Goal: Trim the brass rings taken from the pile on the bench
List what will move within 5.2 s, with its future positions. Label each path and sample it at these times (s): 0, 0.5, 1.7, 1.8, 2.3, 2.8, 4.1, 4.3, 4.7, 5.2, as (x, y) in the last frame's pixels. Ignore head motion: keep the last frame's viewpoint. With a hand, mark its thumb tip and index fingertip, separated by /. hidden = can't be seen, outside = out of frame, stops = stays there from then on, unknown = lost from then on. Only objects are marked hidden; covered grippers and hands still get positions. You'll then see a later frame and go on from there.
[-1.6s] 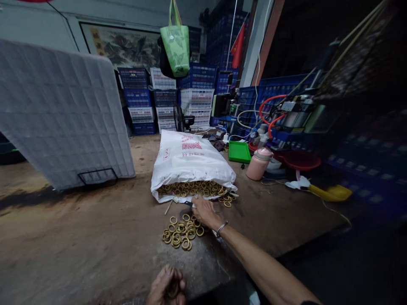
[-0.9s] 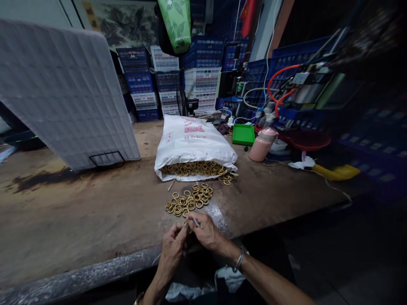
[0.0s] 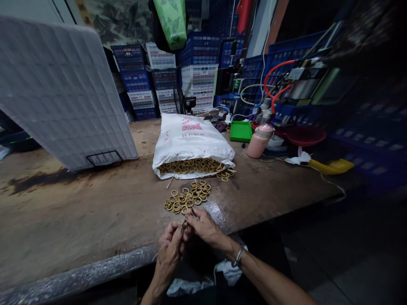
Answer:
small trimming knife with white handle: (194, 214) (191, 218) (216, 193) (223, 185) (219, 183) (196, 212) (188, 229) (194, 214) (185, 207) (187, 219)
handful of brass rings: hidden hidden (181, 243) (180, 243) (177, 242) hidden hidden hidden (172, 250) hidden
brass ring: hidden hidden hidden hidden (217, 186) (186, 228) (181, 230) (186, 235) (176, 234) hidden
left hand: (184, 225)/(184, 233) (183, 226)/(185, 238) (183, 229)/(184, 234) (183, 228)/(183, 233) (181, 227)/(181, 229) (186, 232)/(185, 224) (182, 229)/(182, 239) (183, 234)/(184, 243) (174, 230)/(177, 229) (175, 223)/(177, 225)
right hand: (186, 215)/(187, 223) (184, 219)/(186, 227) (221, 198)/(216, 193) (226, 189)/(224, 184) (220, 187)/(220, 184) (189, 223)/(189, 222) (196, 232)/(187, 227) (201, 221)/(194, 216) (189, 211)/(188, 207) (183, 223)/(180, 220)

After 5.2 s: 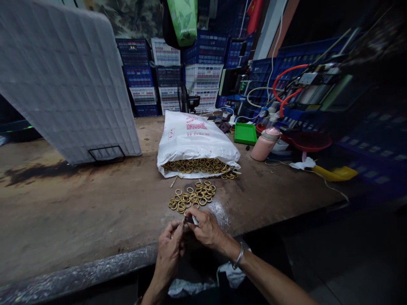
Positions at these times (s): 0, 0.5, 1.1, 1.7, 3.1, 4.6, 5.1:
small trimming knife with white handle: (193, 219) (193, 216) (192, 223) (186, 230) (189, 217) (186, 214) (185, 215)
brass ring: (184, 221) (183, 226) (183, 227) (180, 227) (184, 234) hidden hidden
left hand: (182, 224)/(183, 225) (185, 227)/(186, 232) (183, 227)/(184, 235) (181, 228)/(181, 232) (181, 233)/(183, 244) (177, 219)/(177, 226) (177, 221)/(177, 230)
right hand: (189, 223)/(186, 220) (184, 220)/(187, 227) (183, 223)/(185, 231) (192, 233)/(186, 231) (197, 218)/(192, 216) (178, 215)/(181, 222) (178, 217)/(179, 224)

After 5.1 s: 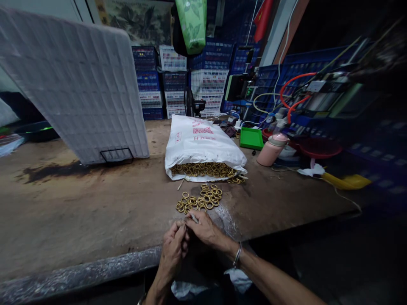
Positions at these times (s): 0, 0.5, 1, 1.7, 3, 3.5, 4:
small trimming knife with white handle: (193, 218) (189, 225) (186, 225) (191, 209) (192, 208) (199, 208) (204, 224)
brass ring: hidden hidden hidden hidden (183, 219) (192, 225) (194, 231)
right hand: (187, 219)/(188, 226) (196, 230)/(189, 228) (196, 229)/(189, 225) (199, 214)/(194, 211) (188, 217)/(186, 216) (194, 220)/(193, 223) (197, 227)/(200, 233)

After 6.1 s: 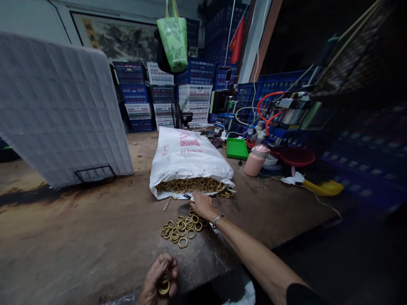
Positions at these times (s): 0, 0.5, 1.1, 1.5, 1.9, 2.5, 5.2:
small trimming knife with white handle: (189, 197) (187, 228) (184, 243) (185, 242) (184, 242) (177, 251) hidden
handful of brass rings: (164, 283) (163, 275) (162, 266) hidden hidden hidden hidden
left hand: (167, 260)/(170, 260) (170, 242)/(171, 238) (174, 252)/(174, 252) (175, 252)/(174, 260) (173, 252)/(172, 260) (171, 252)/(170, 259) unknown
right hand: (192, 202)/(193, 198) (182, 230)/(181, 231) (176, 247)/(180, 252) (178, 246)/(181, 252) (175, 245)/(177, 253) (185, 259)/(177, 257) (179, 247)/(178, 247)

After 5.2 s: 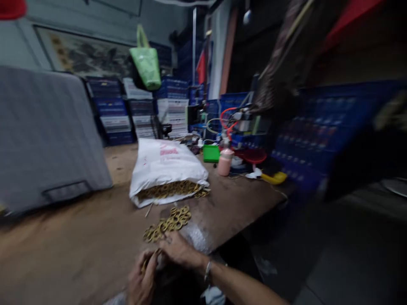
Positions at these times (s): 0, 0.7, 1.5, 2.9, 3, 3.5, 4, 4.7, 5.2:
small trimming knife with white handle: hidden (168, 247) (161, 260) (186, 208) (186, 206) (188, 216) (184, 223) (176, 230) (175, 230)
brass ring: hidden hidden hidden hidden hidden (182, 224) (177, 234) (168, 237) hidden
right hand: (159, 245)/(158, 247) (159, 252)/(162, 260) (170, 265)/(159, 263) (187, 210)/(187, 211) (187, 209)/(188, 211) (185, 222)/(183, 221) (178, 230)/(177, 228) (171, 238)/(171, 239) (174, 234)/(170, 235)

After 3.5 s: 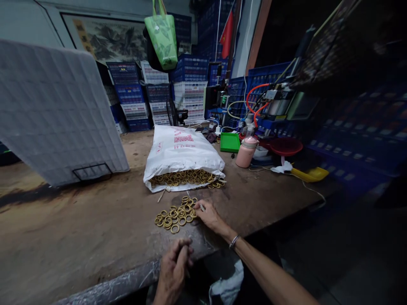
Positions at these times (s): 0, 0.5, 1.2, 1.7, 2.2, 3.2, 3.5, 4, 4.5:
small trimming knife with white handle: (201, 206) (196, 213) (188, 218) (186, 218) (184, 222) (180, 234) (179, 233) (179, 235) (196, 196)
brass ring: (194, 213) (188, 223) (179, 224) hidden hidden hidden hidden hidden hidden
left hand: (189, 245)/(192, 243) (186, 227)/(189, 223) (176, 222)/(178, 224) (167, 218)/(168, 222) (176, 231)/(178, 231) (174, 233)/(174, 237) (173, 233)/(173, 236) (173, 240)/(174, 249) (177, 244)/(178, 245)
right hand: (197, 211)/(195, 210) (190, 219)/(189, 217) (182, 225)/(182, 227) (185, 222)/(181, 223) (175, 224)/(178, 231) (188, 241)/(179, 238) (188, 241)/(178, 235) (188, 240)/(180, 236) (198, 200)/(195, 197)

